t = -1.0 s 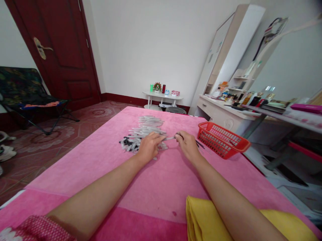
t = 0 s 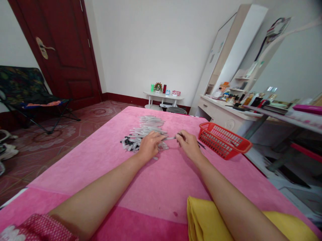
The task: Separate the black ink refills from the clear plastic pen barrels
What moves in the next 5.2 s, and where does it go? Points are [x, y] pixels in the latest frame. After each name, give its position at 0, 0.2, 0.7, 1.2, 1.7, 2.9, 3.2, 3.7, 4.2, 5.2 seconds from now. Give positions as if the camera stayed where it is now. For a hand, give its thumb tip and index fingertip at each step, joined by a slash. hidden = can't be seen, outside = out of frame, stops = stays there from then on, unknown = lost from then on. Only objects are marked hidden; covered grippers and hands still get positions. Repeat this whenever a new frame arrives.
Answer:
clear pen with black tip: [166, 139] [165, 138] [165, 139] [155, 130] [155, 130] [155, 134] [156, 137] [161, 139] [165, 137] [165, 140]
clear pen cap: hidden hidden hidden [154, 158] [158, 153] [168, 143] [169, 141] [172, 143] [173, 139] hidden
left hand: [160, 141]/[167, 138] [160, 142]/[167, 138] [160, 142]/[168, 138] [154, 134]/[157, 130] [155, 135]/[157, 130] [161, 132]/[156, 131] [164, 134]/[159, 133] [167, 138]/[161, 136] [165, 137]/[161, 136] [169, 137]/[164, 136]
right hand: [177, 135]/[178, 141] [176, 135]/[178, 141] [176, 136]/[178, 143] [158, 158]/[156, 154] [161, 156]/[154, 150] [167, 145]/[165, 142] [170, 143]/[167, 141] [170, 144]/[172, 147] [173, 137]/[173, 140] [170, 142]/[171, 147]

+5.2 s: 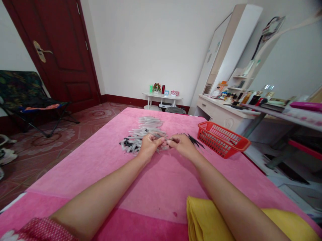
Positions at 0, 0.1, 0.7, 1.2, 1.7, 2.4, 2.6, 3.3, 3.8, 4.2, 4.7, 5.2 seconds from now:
clear pen with black tip: [163, 141] [164, 141] [216, 125] hidden hidden hidden hidden hidden hidden hidden hidden hidden
clear plastic pen barrel: hidden hidden hidden hidden hidden hidden [150, 137] [158, 142] [160, 142] [154, 130] stops
black ink refill: hidden hidden hidden hidden hidden hidden hidden hidden hidden [182, 142] [176, 141] [182, 128]
left hand: [167, 138]/[163, 137] [169, 139]/[165, 137] [163, 138]/[163, 136] [151, 133]/[152, 131] [148, 138]/[151, 136] [151, 140]/[152, 137] [152, 140]/[153, 137] [162, 145]/[167, 137] [165, 146]/[167, 141] [156, 135]/[160, 126] [156, 137]/[163, 130] [153, 137]/[161, 131]
right hand: [168, 142]/[170, 147] [168, 144]/[167, 147] [213, 126]/[214, 125] [181, 139]/[178, 136] [172, 150]/[167, 146] [180, 146]/[183, 145] [181, 146]/[182, 146] [164, 147]/[162, 145] [169, 144]/[168, 145] [182, 140]/[182, 141] [187, 146]/[187, 146] [196, 130]/[196, 132]

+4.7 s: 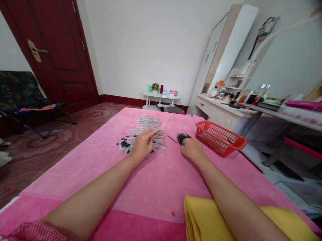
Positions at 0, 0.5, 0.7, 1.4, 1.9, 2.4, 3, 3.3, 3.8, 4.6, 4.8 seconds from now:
black ink refill: [174, 141] [180, 128] [179, 131] [179, 132] [178, 133] [177, 134] [171, 133] hidden hidden hidden hidden
left hand: [154, 137]/[161, 130] [151, 137]/[159, 131] [150, 137]/[159, 131] [151, 138]/[160, 133] [151, 140]/[162, 135] [153, 141]/[162, 137] [153, 140]/[162, 135] [151, 136]/[159, 131] [148, 134]/[154, 128] [149, 136]/[156, 130] [150, 136]/[156, 131]
right hand: [185, 145]/[185, 146] [193, 129]/[194, 132] [193, 132]/[194, 134] [194, 133]/[194, 135] [193, 132]/[191, 133] [191, 132]/[190, 134] [182, 130]/[183, 132] [174, 134]/[173, 135] [157, 156]/[145, 151] [157, 154]/[156, 151] [158, 152]/[156, 151]

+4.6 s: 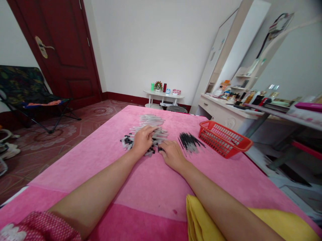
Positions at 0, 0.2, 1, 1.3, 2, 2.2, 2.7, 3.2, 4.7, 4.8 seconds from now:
clear plastic pen barrel: [152, 129] [153, 131] [156, 134] [159, 138] [160, 138] [160, 138] [161, 139] [160, 138] [162, 141] [162, 141]
small black pen tip: [160, 149] [160, 149] [169, 138] [168, 139] [168, 138] [168, 138] [172, 137] [170, 137] hidden hidden
left hand: [153, 133]/[160, 128] [153, 134]/[160, 130] [156, 135]/[163, 132] [166, 139]/[167, 135] [165, 140]/[164, 144] [165, 141]/[164, 145] [166, 139]/[164, 145] [165, 138]/[165, 142] [166, 142]/[168, 143] [167, 142]/[168, 143]
right hand: [160, 152]/[159, 149] [161, 150]/[159, 149] [170, 139]/[167, 139] [169, 139]/[166, 142] [167, 142]/[167, 141] [168, 142]/[167, 138] [173, 137]/[172, 135] [171, 139]/[170, 135] [171, 139]/[172, 146] [172, 138]/[172, 147]

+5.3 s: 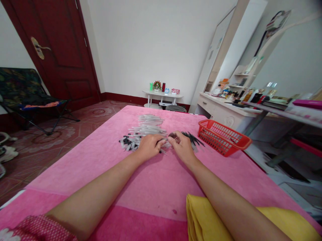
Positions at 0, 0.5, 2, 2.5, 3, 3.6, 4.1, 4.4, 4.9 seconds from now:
clear plastic pen barrel: [160, 141] [160, 140] [153, 133] [153, 132] [155, 134] [158, 136] stops
small black pen tip: hidden hidden [160, 127] [158, 126] [161, 128] [165, 133] stops
left hand: [165, 142]/[167, 142] [165, 142]/[167, 142] [159, 133]/[162, 132] [160, 131]/[162, 131] [162, 135]/[164, 133] [164, 140]/[167, 137] stops
right hand: [170, 138]/[170, 142] [169, 138]/[171, 145] [163, 151]/[164, 151] [163, 155]/[161, 150] stops

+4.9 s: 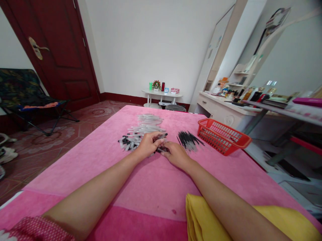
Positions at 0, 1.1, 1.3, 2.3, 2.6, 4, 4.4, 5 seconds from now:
clear plastic pen barrel: [158, 137] [159, 137] [159, 138] [156, 135] [146, 128] [141, 125] [142, 127] [145, 131]
small black pen tip: [166, 134] [167, 135] [167, 135] [162, 129] [148, 122] [137, 121] [137, 122] [139, 127]
clear pen cap: hidden hidden hidden [164, 152] [164, 152] [170, 138] [174, 134] [169, 136]
left hand: [164, 140]/[166, 137] [165, 141]/[167, 137] [165, 141]/[168, 137] [161, 135]/[165, 136] [153, 127]/[153, 127] [148, 122]/[146, 123] [148, 123]/[147, 124] [151, 125]/[150, 127]
right hand: [163, 154]/[160, 148] [163, 154]/[160, 147] [163, 154]/[160, 147] [163, 153]/[160, 148] [164, 152]/[162, 151] [170, 140]/[166, 136] [174, 135]/[174, 132] [170, 136]/[172, 135]

